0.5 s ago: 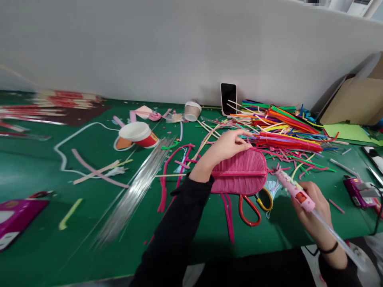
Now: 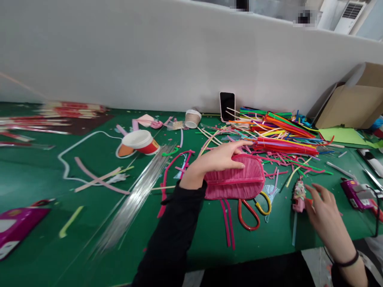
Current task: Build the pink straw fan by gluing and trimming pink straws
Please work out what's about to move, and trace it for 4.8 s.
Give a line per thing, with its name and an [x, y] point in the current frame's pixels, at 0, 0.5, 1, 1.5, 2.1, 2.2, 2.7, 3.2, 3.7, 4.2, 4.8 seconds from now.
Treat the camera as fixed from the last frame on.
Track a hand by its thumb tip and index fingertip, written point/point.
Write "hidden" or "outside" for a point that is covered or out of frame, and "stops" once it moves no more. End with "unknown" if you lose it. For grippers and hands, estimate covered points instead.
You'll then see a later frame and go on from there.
left hand: [245, 167]/[253, 144] [247, 170]/[259, 146] [248, 170]/[262, 147] [253, 171]/[264, 149] [262, 162]/[267, 148] [262, 162]/[266, 148] [261, 162]/[265, 147] [261, 164]/[265, 149] [260, 162]/[265, 150] [249, 159]/[257, 147] [258, 164]/[262, 150]
right hand: [306, 198]/[303, 188] [274, 172]/[273, 172] [275, 176]/[275, 180] [272, 179]/[272, 183] [270, 179]/[269, 182] [269, 179]/[269, 182] [269, 179]/[269, 182] [269, 182]/[269, 184] [270, 181]/[269, 185] [269, 188]/[261, 176] [272, 190]/[262, 172]

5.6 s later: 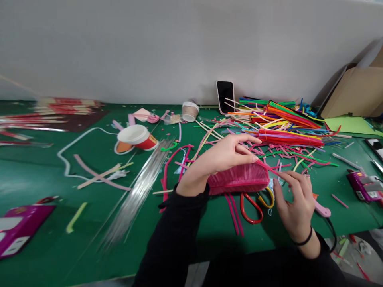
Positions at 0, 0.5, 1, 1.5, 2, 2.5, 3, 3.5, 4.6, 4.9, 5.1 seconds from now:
left hand: [258, 159]/[262, 145] [258, 158]/[261, 144] [261, 160]/[264, 146] [262, 162]/[266, 146] [262, 163]/[266, 147] [263, 164]/[267, 147] [262, 165]/[268, 149] stops
right hand: [277, 182]/[275, 174] [268, 186]/[262, 174] [268, 185]/[262, 171] [274, 183]/[269, 174] [268, 178]/[265, 174] [266, 181]/[264, 175] [267, 182]/[264, 178] [266, 184]/[263, 178] [265, 182]/[263, 179] [266, 188]/[263, 180] [264, 185]/[262, 180]

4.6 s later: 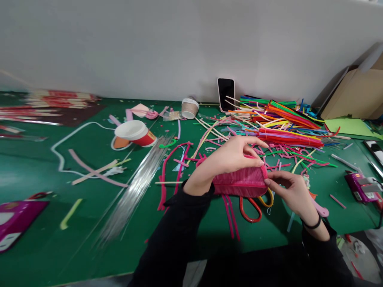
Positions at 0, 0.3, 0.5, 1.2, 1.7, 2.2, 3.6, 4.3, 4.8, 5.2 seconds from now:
pink fan with wooden stick: [237, 182] [237, 182] [237, 182] [236, 180] [236, 179] [245, 192] [240, 200] [239, 201] [237, 197] [237, 198]
left hand: [263, 164]/[269, 150] [263, 165]/[269, 150] [264, 165]/[269, 151] [258, 159]/[263, 145] [263, 153]/[268, 143] [259, 147]/[291, 140] [264, 193]/[309, 158] [272, 175]/[305, 154] [286, 169]/[295, 165] [286, 171]/[291, 165]
right hand: [265, 181]/[263, 178] [266, 187]/[263, 179] [264, 184]/[262, 179] [266, 180]/[261, 176] [262, 183]/[261, 182] [264, 183]/[263, 184] [260, 188]/[261, 192] [257, 188]/[257, 190] [257, 188]/[255, 188] [257, 189]/[259, 193]

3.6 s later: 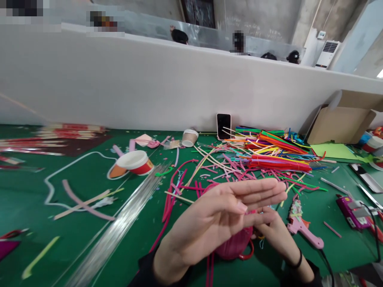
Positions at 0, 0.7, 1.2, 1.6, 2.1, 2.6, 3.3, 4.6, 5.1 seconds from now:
pink fan with wooden stick: [231, 231] [231, 232] [229, 228] [228, 229] [225, 234] [242, 209] [234, 192] [227, 193] [229, 194]
left hand: [246, 216]/[278, 185] [253, 200]/[275, 182] [260, 194]/[267, 190] [261, 196]/[265, 191] [229, 172]/[253, 172] [186, 200]/[209, 193] [223, 187]/[226, 184] [215, 188]/[219, 183] [216, 188]/[219, 184]
right hand: [250, 216]/[253, 221] [249, 217]/[249, 219] [249, 216]/[248, 217] [249, 217]/[252, 222] [242, 217]/[243, 216] [254, 209]/[259, 197] [267, 203]/[255, 203] [251, 210]/[247, 212] [256, 205]/[251, 209]

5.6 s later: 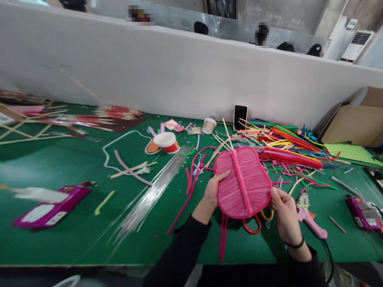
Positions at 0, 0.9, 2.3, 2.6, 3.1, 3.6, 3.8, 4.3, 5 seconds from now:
pink fan with wooden stick: [242, 183] [242, 192] [244, 215] [245, 217] [244, 219] [243, 207] [243, 204] [242, 203] [238, 199]
left hand: [231, 173]/[233, 170] [235, 178]/[235, 171] [240, 200]/[245, 187] [243, 201]/[248, 184] [244, 200]/[249, 184] [239, 191]/[240, 179] [239, 189]/[240, 178] [238, 187]/[239, 177] [234, 182]/[236, 171]
right hand: [271, 189]/[264, 197] [266, 198]/[264, 200] [272, 191]/[266, 193] [267, 188]/[266, 193] [261, 181]/[259, 187] [268, 182]/[267, 191] [269, 185]/[265, 189] [265, 191]/[263, 196] [259, 198]/[259, 207]

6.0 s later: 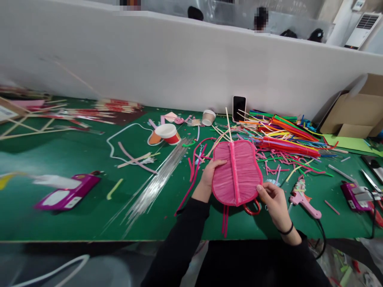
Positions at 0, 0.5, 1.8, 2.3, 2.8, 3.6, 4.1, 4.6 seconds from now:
right hand: [257, 186]/[257, 192] [257, 186]/[254, 192] [263, 183]/[265, 178] [263, 183]/[260, 183] [256, 184]/[253, 190] [251, 187]/[249, 194] [247, 190]/[245, 195] [244, 195]/[245, 196]

